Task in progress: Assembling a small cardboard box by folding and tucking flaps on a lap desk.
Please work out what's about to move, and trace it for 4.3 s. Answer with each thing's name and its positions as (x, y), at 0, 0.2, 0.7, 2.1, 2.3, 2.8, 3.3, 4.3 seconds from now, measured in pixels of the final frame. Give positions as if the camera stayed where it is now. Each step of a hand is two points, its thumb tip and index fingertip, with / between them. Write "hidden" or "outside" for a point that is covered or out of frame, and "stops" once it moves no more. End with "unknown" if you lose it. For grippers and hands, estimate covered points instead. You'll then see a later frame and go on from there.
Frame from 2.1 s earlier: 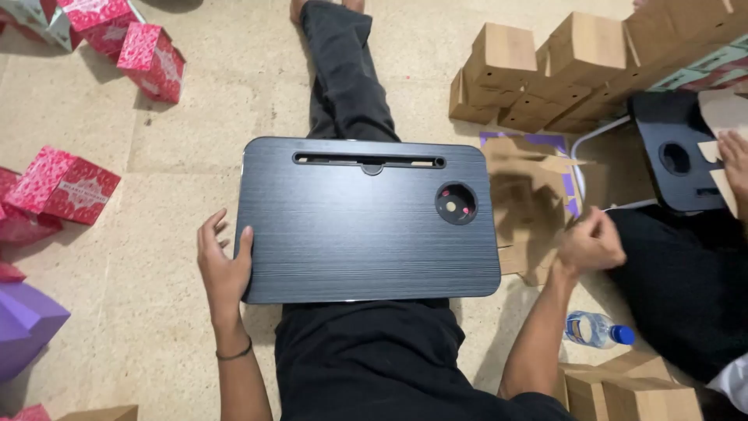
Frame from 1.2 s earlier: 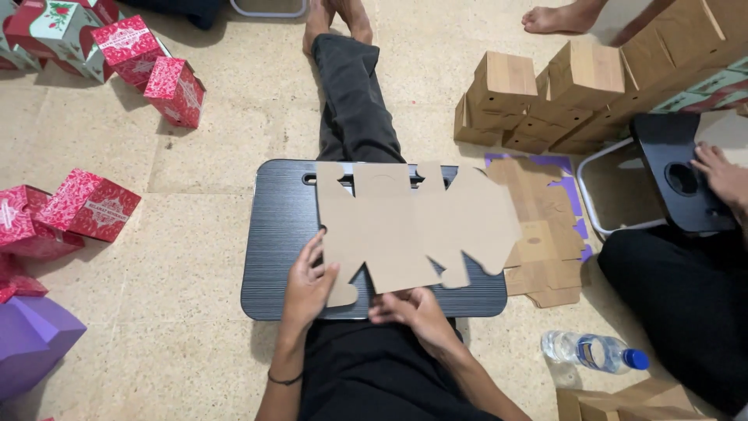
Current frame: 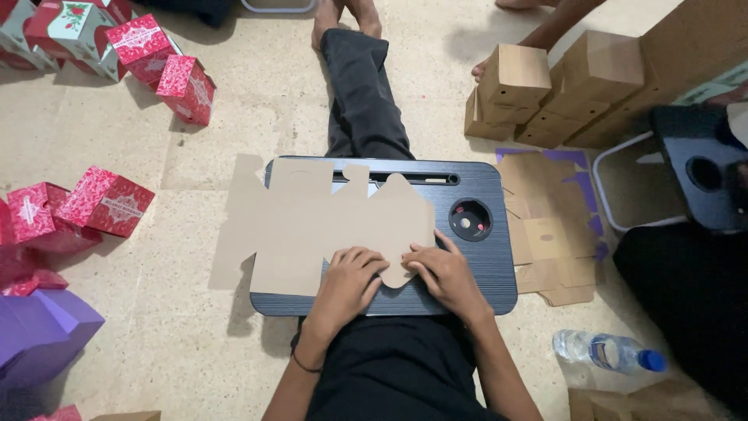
brown die-cut cardboard box blank: (333, 225) (327, 240) (325, 242) (357, 247) (359, 245) (360, 244) (360, 243) (377, 245)
left hand: (381, 280)/(387, 270) (386, 271)/(387, 270) (386, 264)/(379, 256) (374, 320)/(378, 276) (374, 320)/(389, 284) (377, 304)/(387, 286) (388, 268)/(373, 238) (340, 328)/(357, 287)
right hand: (409, 264)/(404, 265) (409, 274)/(400, 267) (397, 267)/(409, 253) (450, 265)/(445, 256) (440, 272)/(422, 274) (424, 273)/(414, 270) (401, 265)/(415, 253) (416, 270)/(402, 277)

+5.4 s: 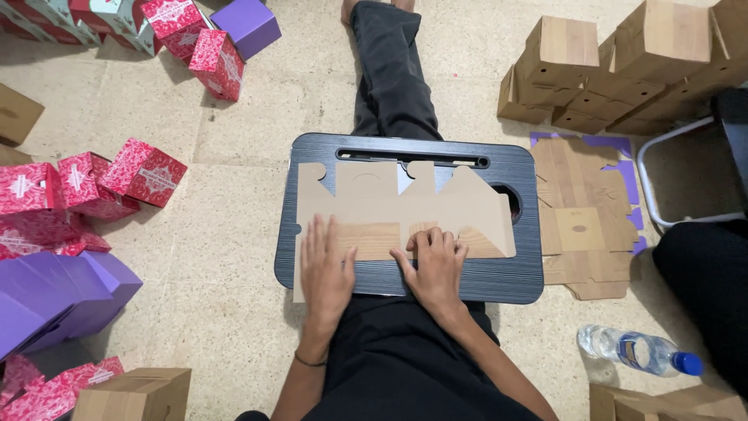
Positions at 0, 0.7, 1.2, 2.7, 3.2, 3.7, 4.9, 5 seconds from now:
brown die-cut cardboard box blank: (401, 222) (456, 228) (463, 228) (464, 224) (415, 217) (388, 218) stops
left hand: (356, 248)/(336, 217) (355, 272)/(383, 252) (364, 304)/(393, 256) (371, 256)/(345, 218) (315, 238)/(273, 213) (260, 245)/(270, 227) (250, 261)/(264, 232) (287, 247)/(293, 220)
right hand: (394, 254)/(413, 252) (452, 257)/(466, 256) (457, 252)/(460, 252) (439, 247)/(459, 247) (420, 277)/(423, 268) (472, 250)/(472, 247) (511, 243)/(500, 237) (508, 241)/(495, 231)

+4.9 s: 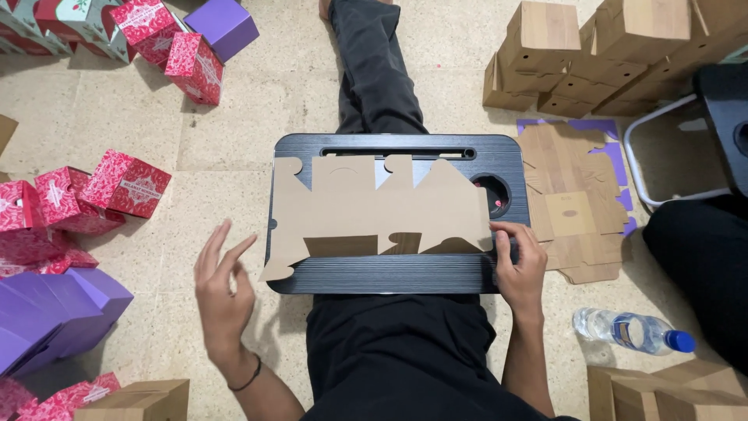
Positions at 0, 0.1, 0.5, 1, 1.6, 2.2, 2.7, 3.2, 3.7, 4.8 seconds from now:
brown die-cut cardboard box blank: (380, 214) (379, 215) (377, 216) (378, 216) (382, 218) (471, 179) (423, 184) (446, 216) (456, 225) (436, 221)
left hand: (238, 266)/(251, 236) (276, 250)/(280, 222) (376, 288)/(366, 253) (404, 311)/(387, 243) (382, 296)/(398, 246) (391, 275)/(402, 256) (384, 275)/(399, 251) (347, 263)/(366, 257) (370, 254)/(384, 244) (372, 243)/(332, 212)
right hand: (503, 232)/(491, 227) (499, 230)/(485, 220) (471, 246)/(467, 251) (479, 240)/(477, 243) (479, 213)/(486, 200) (484, 248)/(511, 231) (382, 286)/(385, 271) (441, 271)/(421, 255) (415, 277)/(403, 269) (380, 246)/(391, 238)

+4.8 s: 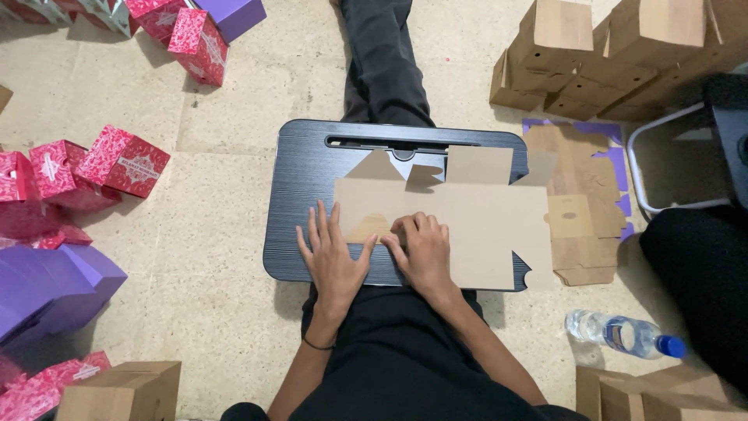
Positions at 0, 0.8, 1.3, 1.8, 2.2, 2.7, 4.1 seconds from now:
brown die-cut cardboard box blank: (442, 218) (408, 211) (407, 211) (408, 219) (407, 222) (408, 219) (364, 216)
left hand: (376, 237)/(338, 203) (302, 216)/(293, 201) (347, 237)/(341, 216) (348, 230)/(342, 207) (356, 246)/(371, 247) (375, 251)/(373, 251) (337, 226)/(325, 235)
right hand: (384, 240)/(395, 232) (419, 266)/(405, 243) (386, 287)/(384, 239) (406, 272)/(390, 250) (400, 263)/(396, 254) (402, 255)/(402, 254) (435, 278)/(410, 262)

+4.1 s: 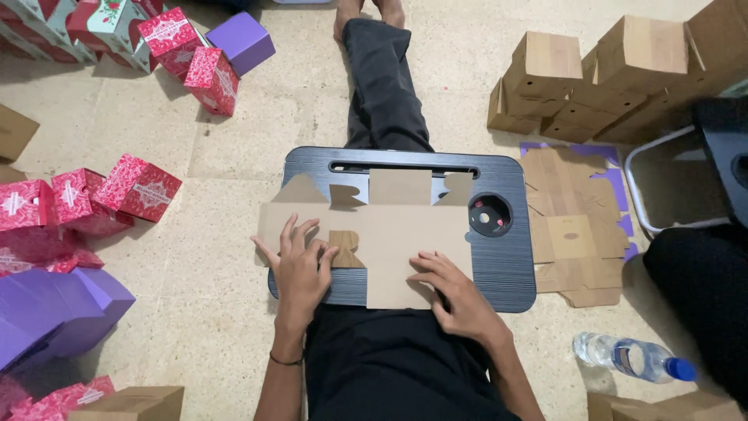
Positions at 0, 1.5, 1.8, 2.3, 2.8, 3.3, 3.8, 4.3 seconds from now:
brown die-cut cardboard box blank: (365, 236) (366, 230) (366, 226) (366, 226) (360, 230) (356, 237) (335, 232) (337, 221)
left hand: (339, 246)/(328, 255) (381, 268)/(372, 231) (384, 265)/(382, 234) (364, 262)/(376, 253) (393, 256)/(360, 223) (368, 251)/(363, 245) (336, 244)/(333, 234) (353, 251)/(354, 234)
right hand: (434, 297)/(410, 281) (423, 271)/(429, 237) (416, 264)/(429, 228) (416, 260)/(430, 228) (402, 264)/(424, 232) (455, 270)/(441, 258) (435, 287)/(425, 280) (430, 259)/(431, 268)

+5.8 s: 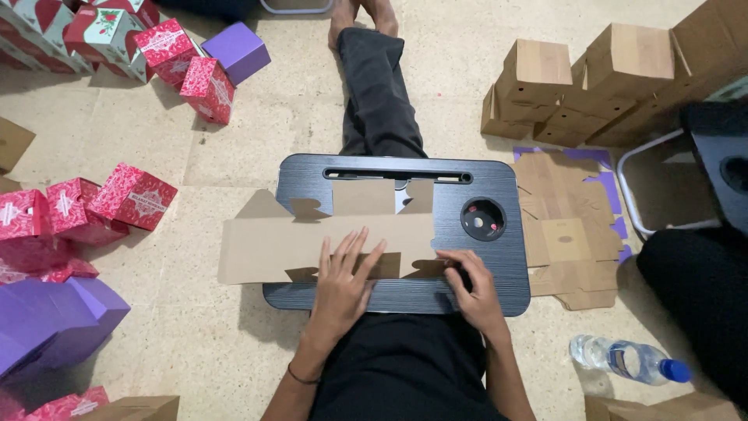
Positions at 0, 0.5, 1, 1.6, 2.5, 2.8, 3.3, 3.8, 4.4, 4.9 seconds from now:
brown die-cut cardboard box blank: (330, 242) (342, 249) (345, 248) (355, 247) (358, 245) (357, 245) (355, 244) (384, 244) stops
left hand: (373, 279)/(388, 244) (363, 300)/(367, 280) (341, 313)/(339, 248) (393, 315)/(393, 275) (392, 296)/(388, 278) (383, 285)/(384, 266) (293, 265)/(267, 253) (350, 291)/(353, 238) (397, 296)/(378, 245) (377, 239)/(346, 212)
right hand: (447, 268)/(437, 255) (456, 298)/(449, 298) (455, 255)/(465, 235) (411, 300)/(416, 250) (386, 240)/(407, 202) (389, 240)/(410, 204) (379, 251)/(348, 232) (377, 236)/(363, 205) (370, 229)/(353, 202) (364, 233)/(355, 205)

